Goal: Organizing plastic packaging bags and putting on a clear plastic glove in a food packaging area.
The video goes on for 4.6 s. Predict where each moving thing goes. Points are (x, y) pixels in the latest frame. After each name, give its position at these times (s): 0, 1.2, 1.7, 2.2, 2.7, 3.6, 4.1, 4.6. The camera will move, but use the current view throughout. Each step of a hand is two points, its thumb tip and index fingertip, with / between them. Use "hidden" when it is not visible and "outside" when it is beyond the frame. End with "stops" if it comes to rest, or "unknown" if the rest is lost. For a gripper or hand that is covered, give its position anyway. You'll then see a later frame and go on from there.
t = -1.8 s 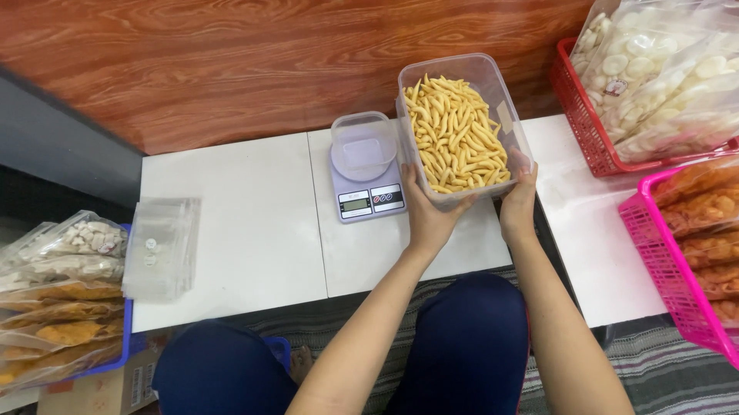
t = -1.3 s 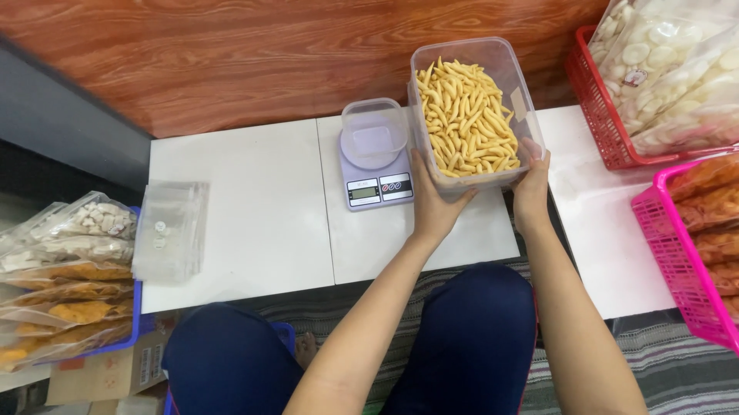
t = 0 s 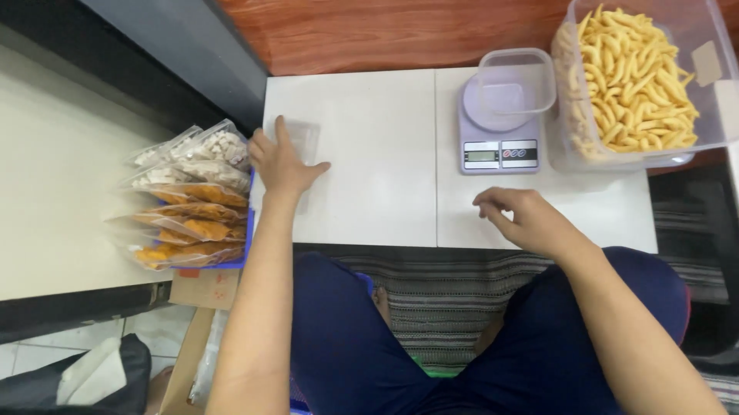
stack of clear packaging bags: (289, 164) (400, 175) (387, 179) (382, 196) (377, 189) (395, 178) (400, 181) (401, 178)
left hand: (326, 167)/(279, 120) (439, 190)/(383, 127) (419, 179)/(398, 157) (394, 177)/(329, 144) (375, 164)/(328, 157) (401, 198)/(358, 174) (406, 198)/(354, 164) (404, 194)/(369, 171)
right hand: (484, 209)/(473, 207) (402, 217)/(416, 194) (392, 225)/(402, 202) (404, 240)/(408, 209) (397, 208)/(417, 180) (429, 193)/(441, 159) (438, 192)/(438, 160) (435, 186)/(437, 165)

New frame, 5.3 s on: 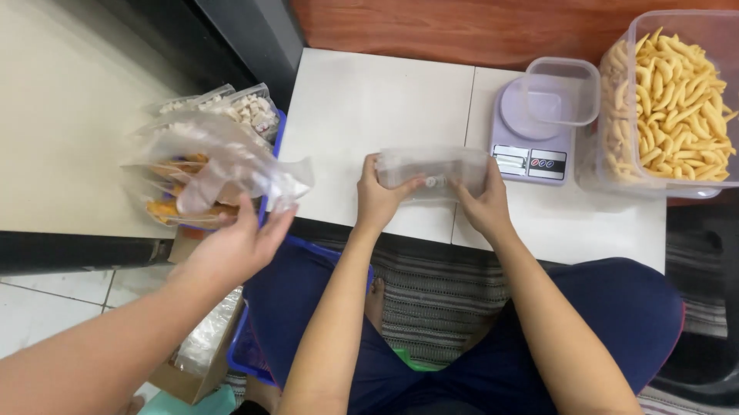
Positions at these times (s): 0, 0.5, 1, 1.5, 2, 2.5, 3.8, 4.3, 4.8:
stack of clear packaging bags: (432, 174) (426, 154) (425, 146) (354, 131) (362, 138) stops
clear plastic glove: (237, 167) (325, 135) (351, 147) (344, 158) (407, 181) (473, 177) (497, 149) (498, 129) (496, 134)
left hand: (429, 183)/(390, 160) (334, 148)/(317, 154) (331, 134)/(335, 132) (289, 145)/(317, 163) (416, 181)/(413, 166) (441, 179)/(430, 188) (469, 108)/(460, 102) (461, 122)/(458, 106) (481, 138)/(465, 115)
right hand: (454, 184)/(469, 158) (453, 160)/(489, 130) (451, 156)/(484, 124) (381, 150)/(404, 124) (437, 152)/(421, 150) (505, 183)/(505, 177) (424, 300)/(425, 304) (518, 279)/(515, 286) (503, 261)/(505, 269)

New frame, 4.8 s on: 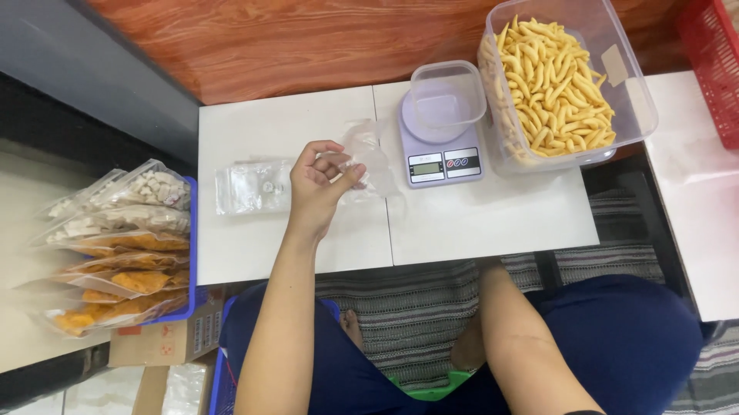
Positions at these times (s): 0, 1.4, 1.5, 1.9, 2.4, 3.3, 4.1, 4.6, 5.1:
clear plastic glove: (367, 164) (416, 207) (425, 210) (415, 187) (398, 233) (407, 254) (403, 230) (396, 224) (405, 247)
left hand: (364, 166)/(343, 146) (384, 190)/(368, 147) (383, 190)/(366, 149) (387, 185)/(360, 144) (415, 232)/(412, 195) (420, 234)/(402, 243) (403, 204)/(414, 216) (417, 223)/(405, 225) (417, 226)/(384, 215)
right hand: (461, 258)/(465, 265) (424, 193)/(427, 202) (439, 187)/(441, 196) (456, 170)/(463, 161) (396, 232)/(393, 232) (416, 203)/(420, 216) (411, 211)/(408, 203) (401, 248)/(409, 228) (410, 234)/(403, 227)

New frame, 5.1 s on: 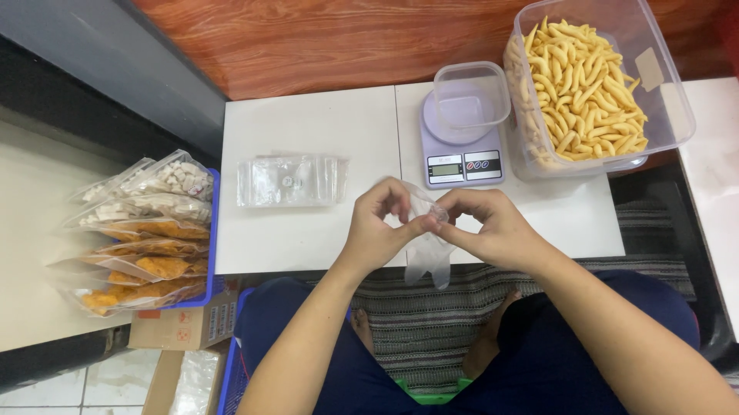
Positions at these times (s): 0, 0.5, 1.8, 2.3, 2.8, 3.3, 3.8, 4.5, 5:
clear plastic glove: (426, 240) (437, 244) (434, 225) (432, 226) (446, 236) (442, 231) (439, 240) (436, 241) (425, 228)
left hand: (439, 219)/(407, 208) (429, 206)/(432, 205) (436, 215)/(415, 204) (457, 232)/(442, 237) (441, 220)/(436, 232) (440, 218)/(445, 231) (436, 208)/(434, 220) (428, 202)/(429, 217) (438, 217)/(426, 223)
right hand: (432, 227)/(425, 220) (442, 212)/(429, 209) (441, 205)/(446, 201) (432, 210)/(436, 203) (432, 216)/(428, 207) (432, 215)/(429, 209) (432, 215)/(428, 213) (436, 211)/(433, 208) (442, 211)/(429, 197)

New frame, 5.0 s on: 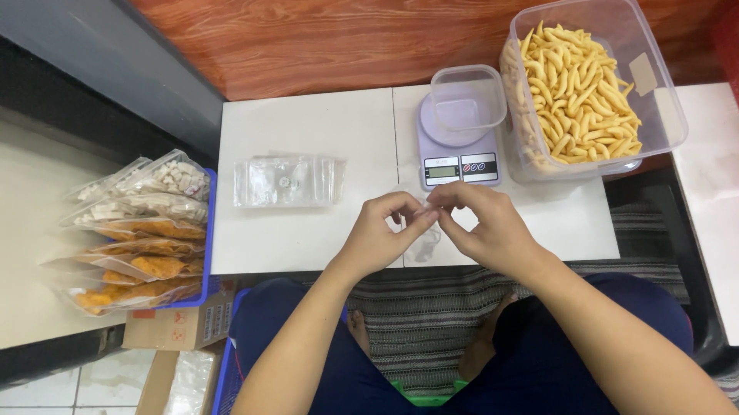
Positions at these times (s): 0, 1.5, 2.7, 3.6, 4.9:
clear plastic glove: (421, 231) (423, 204) (441, 187) (455, 182) (403, 170)
left hand: (435, 219)/(423, 225) (417, 209)/(403, 195) (448, 201)/(426, 210) (458, 220)/(434, 220) (430, 202)/(434, 177)
right hand: (439, 213)/(426, 199) (437, 208)/(433, 171) (469, 179)/(444, 170) (477, 187)/(463, 157) (438, 167)/(412, 168)

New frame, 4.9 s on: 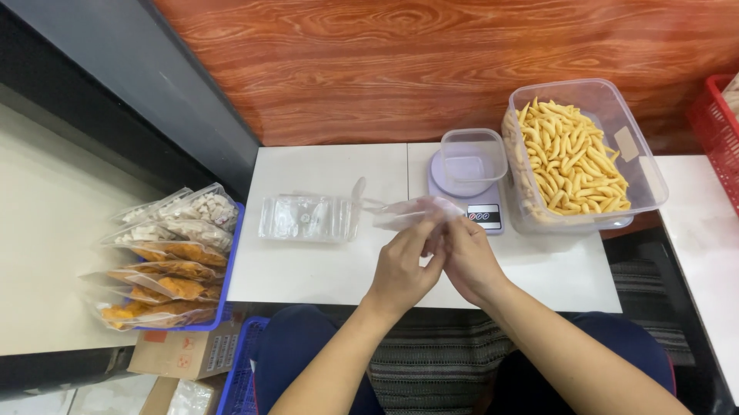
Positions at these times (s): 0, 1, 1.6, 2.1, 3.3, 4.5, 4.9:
clear plastic glove: (413, 212) (426, 207) (423, 191) (440, 208) (444, 219) stops
left hand: (436, 241)/(440, 218) (440, 249)/(452, 247) (435, 242)/(436, 247) (457, 258)/(451, 270) (464, 272)/(459, 286) (458, 266)/(447, 264) (459, 266)/(454, 276)
right hand: (445, 212)/(421, 212) (463, 192)/(422, 180) (441, 200)/(424, 179) (463, 188)/(425, 186) (487, 183)/(420, 182) (468, 186)/(425, 184) (465, 182)/(430, 174)

